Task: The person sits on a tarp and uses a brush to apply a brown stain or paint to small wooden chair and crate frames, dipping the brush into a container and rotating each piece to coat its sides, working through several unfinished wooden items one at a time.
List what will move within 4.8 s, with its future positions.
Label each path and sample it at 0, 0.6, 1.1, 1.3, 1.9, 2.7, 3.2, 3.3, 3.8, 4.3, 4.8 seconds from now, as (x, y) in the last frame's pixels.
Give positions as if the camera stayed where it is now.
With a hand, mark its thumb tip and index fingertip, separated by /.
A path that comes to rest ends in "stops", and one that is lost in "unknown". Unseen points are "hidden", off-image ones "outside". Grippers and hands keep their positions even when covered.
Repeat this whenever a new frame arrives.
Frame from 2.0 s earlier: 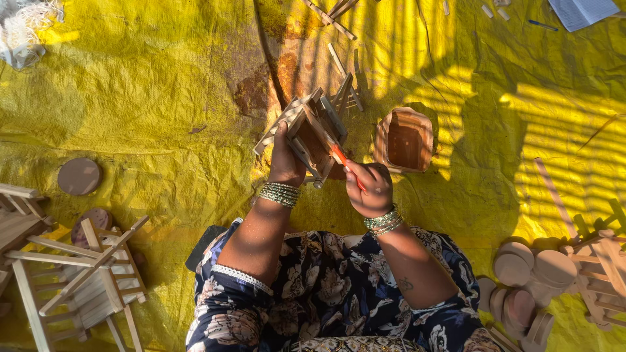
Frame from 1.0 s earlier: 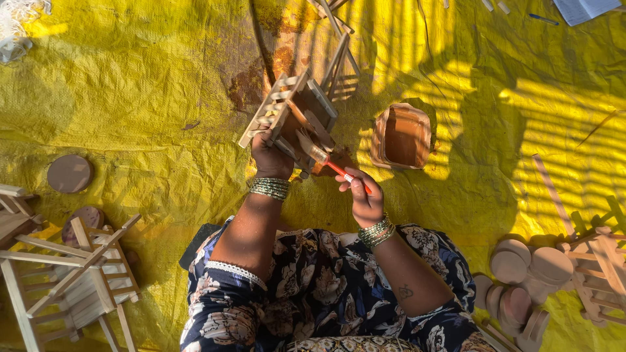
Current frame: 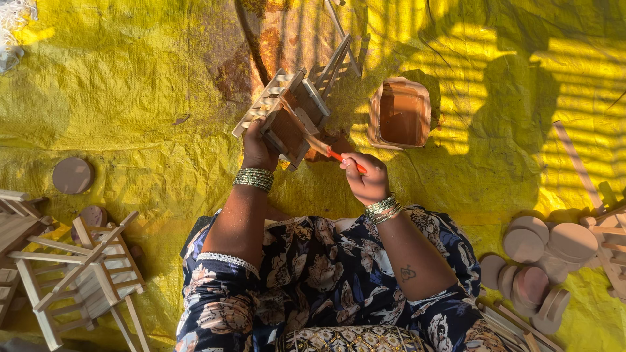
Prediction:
small wooden toy cart frame: (289, 111) (290, 112) (288, 114) (289, 114) (291, 112) (293, 114) (295, 114) (296, 114) (299, 114) stops
orange-handled paintbrush: (334, 154) (336, 157) (342, 158) (339, 160) (336, 162) (350, 154) (348, 151) (330, 144) (336, 138) (338, 140) (342, 140)
left hand: (261, 119)/(272, 116) (263, 118)/(274, 109) (260, 116)/(274, 109) (260, 117)/(273, 109) (257, 115)/(278, 106) (264, 120)/(282, 113) (266, 120)/(284, 115) (268, 121)/(288, 116) (268, 123)/(282, 118) (270, 121)/(286, 116) (276, 124)/(289, 119)
right hand: (347, 162)/(343, 157) (354, 163)/(350, 160) (364, 154)/(357, 157) (357, 158)/(351, 159) (356, 160)/(349, 162) (370, 153)/(363, 151) (368, 154)/(362, 149) (345, 164)/(344, 150) (350, 157)/(348, 144) (349, 157)/(354, 147) (357, 157)/(357, 146)

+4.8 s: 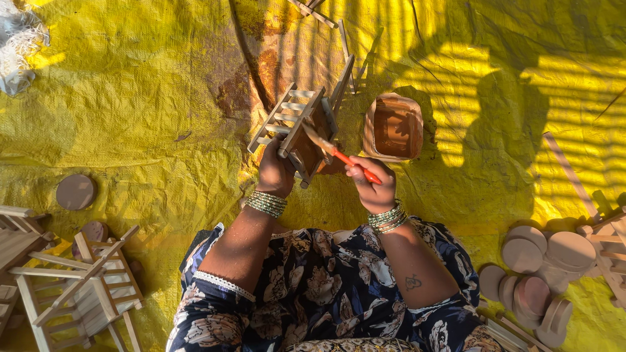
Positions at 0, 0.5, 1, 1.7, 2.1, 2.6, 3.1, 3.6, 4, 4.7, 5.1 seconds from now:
small wooden toy cart frame: (299, 129) (299, 128) (300, 128) (296, 126) (296, 125) (289, 125) (278, 125) (278, 129) (276, 129) (271, 127) (262, 131)
orange-handled paintbrush: (339, 154) (330, 173) (330, 178) (324, 173) (332, 177) (342, 174) (337, 177) (340, 179) (330, 192) (343, 175) (342, 174)
left hand: (275, 140)/(288, 135) (275, 140)/(289, 134) (277, 137)/(290, 131) (265, 135)/(286, 126) (263, 135)/(286, 125) (254, 138)/(271, 127) (250, 139)/(258, 133) (252, 138)/(262, 135) (250, 138)/(257, 135) (240, 133)/(254, 123) (228, 132)/(246, 120)
right hand: (354, 171)/(354, 159) (348, 185)/(345, 178) (346, 188)/(346, 182) (338, 194)/(337, 185) (347, 193)/(346, 187) (360, 186)/(359, 179) (349, 187)/(348, 181) (349, 187)/(347, 183) (344, 205)/(340, 201) (353, 184)/(351, 177) (356, 181)/(353, 174)

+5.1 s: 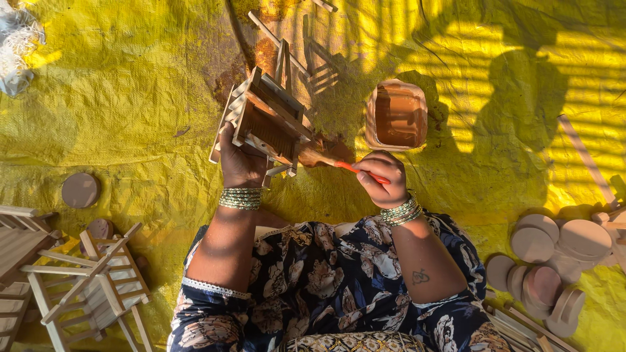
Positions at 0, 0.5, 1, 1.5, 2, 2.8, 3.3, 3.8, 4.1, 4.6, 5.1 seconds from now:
small wooden toy cart frame: (263, 122) (262, 124) (263, 122) (270, 113) (277, 103) (296, 96) (301, 95) (295, 94) (299, 110) (303, 111) (305, 110)
orange-handled paintbrush: (344, 164) (340, 154) (332, 164) (341, 165) (337, 168) (354, 168) (365, 178) (376, 169) (350, 133) (364, 151) (360, 177)
left hand: (228, 125)/(246, 112) (226, 126)/(241, 115) (231, 129)/(247, 119) (242, 127)/(252, 113) (273, 117)/(275, 104) (304, 107)/(313, 96) (309, 107)/(312, 90) (290, 104)/(289, 90) (287, 111)/(293, 100) (297, 107)/(306, 98) (299, 116)/(311, 107)
right hand: (359, 171)/(356, 164) (357, 165)/(354, 159) (345, 170)/(344, 164) (356, 168)/(352, 165) (356, 184)/(348, 176) (370, 192)/(363, 181) (379, 198)/(373, 187) (388, 190)/(383, 177) (364, 163)/(361, 145) (377, 175)/(372, 159) (370, 197)/(365, 181)

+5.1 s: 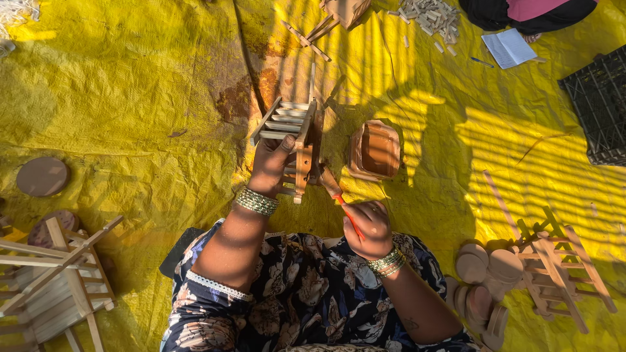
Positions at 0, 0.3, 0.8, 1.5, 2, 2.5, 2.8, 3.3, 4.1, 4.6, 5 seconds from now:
small wooden toy cart frame: (295, 135) (291, 135) (286, 132) (281, 132) (284, 133) (286, 133) (283, 132) (290, 136) (284, 137) (268, 135) (263, 136)
orange-handled paintbrush: (339, 199) (338, 157) (343, 192) (336, 196) (337, 200) (337, 200) (342, 187) (344, 179) (336, 188) (310, 172) (325, 208)
left hand: (291, 139)/(299, 134) (287, 137)/(298, 129) (275, 131)/(277, 117) (268, 128)/(272, 114) (274, 130)/(276, 117) (276, 132)/(278, 115) (270, 131)/(274, 114) (283, 135)/(287, 117) (271, 136)/(274, 119) (245, 131)/(256, 118) (237, 129)/(254, 117)
right hand: (347, 218)/(345, 203) (344, 184)/(345, 168) (350, 212)/(348, 198) (345, 218)/(343, 206) (341, 221)/(342, 211) (340, 219)/(340, 208) (346, 206)/(346, 193) (350, 201)/(351, 187) (341, 205)/(341, 194) (316, 194)/(314, 182) (335, 225)/(333, 212)

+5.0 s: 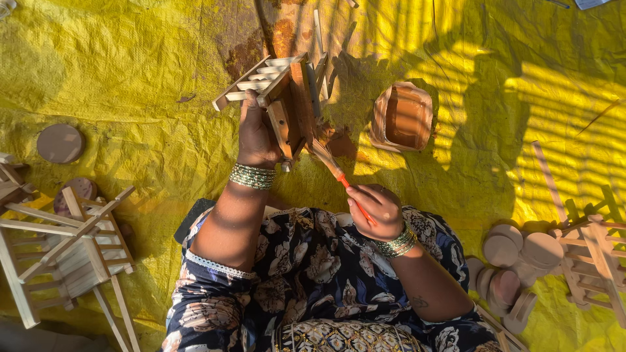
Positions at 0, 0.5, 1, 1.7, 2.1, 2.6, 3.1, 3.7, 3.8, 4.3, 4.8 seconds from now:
small wooden toy cart frame: (278, 100) (269, 100) (268, 102) (253, 105) (263, 108) (263, 112) (258, 113) stops
orange-handled paintbrush: (343, 180) (343, 179) (349, 160) (340, 163) (349, 162) (348, 160) (342, 150) (329, 157) (332, 156) (326, 163) (321, 175)
left hand: (249, 92)/(269, 79) (225, 94)/(260, 78) (223, 90)/(261, 79) (197, 92)/(233, 77) (207, 97)/(242, 86) (206, 96)/(239, 86) (198, 107)/(224, 93) (199, 107)/(225, 89) (200, 107)/(225, 90) (201, 106)/(228, 90) (203, 103)/(228, 87)
right hand: (353, 198)/(351, 185) (351, 197)/(350, 186) (363, 178)/(362, 166) (354, 168)/(349, 163) (361, 167)/(358, 162) (364, 168)/(360, 160) (344, 164)/(343, 155) (333, 172)/(331, 162) (342, 173)/(342, 164) (335, 176)/(334, 169) (334, 191)/(330, 178)

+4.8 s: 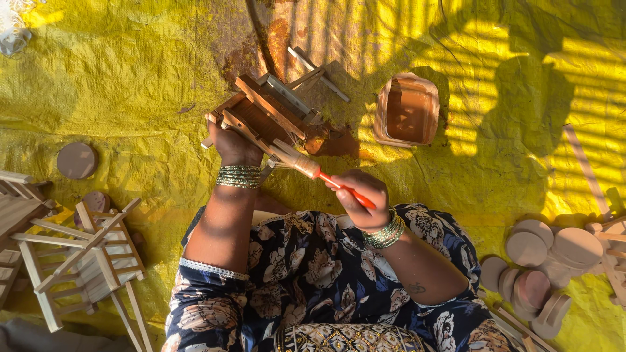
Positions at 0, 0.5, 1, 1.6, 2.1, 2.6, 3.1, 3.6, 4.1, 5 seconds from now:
small wooden toy cart frame: (262, 113) (268, 115) (269, 116) (266, 115) (264, 116) (269, 112) (279, 106) (279, 107) (282, 102) (296, 108)
orange-handled paintbrush: (324, 176) (327, 183) (338, 181) (331, 173) (313, 192) (327, 170) (325, 168) (321, 171) (316, 166) (327, 186)
left hand: (209, 110)/(232, 92) (211, 112)/(244, 96) (212, 113)/(244, 96) (211, 114)/(236, 98) (211, 114)/(234, 95) (216, 111)/(243, 97) (233, 105)/(249, 99) (232, 109)/(249, 101) (240, 110)/(255, 105) (257, 117)/(274, 112)
right hand: (338, 191)/(332, 178) (345, 188)/(340, 183) (354, 185)/(347, 181) (346, 178)/(341, 176) (331, 207)/(325, 200) (341, 183)/(337, 175) (331, 181)/(328, 172) (328, 186)/(323, 176) (327, 189)/(325, 170) (344, 199)/(338, 187)

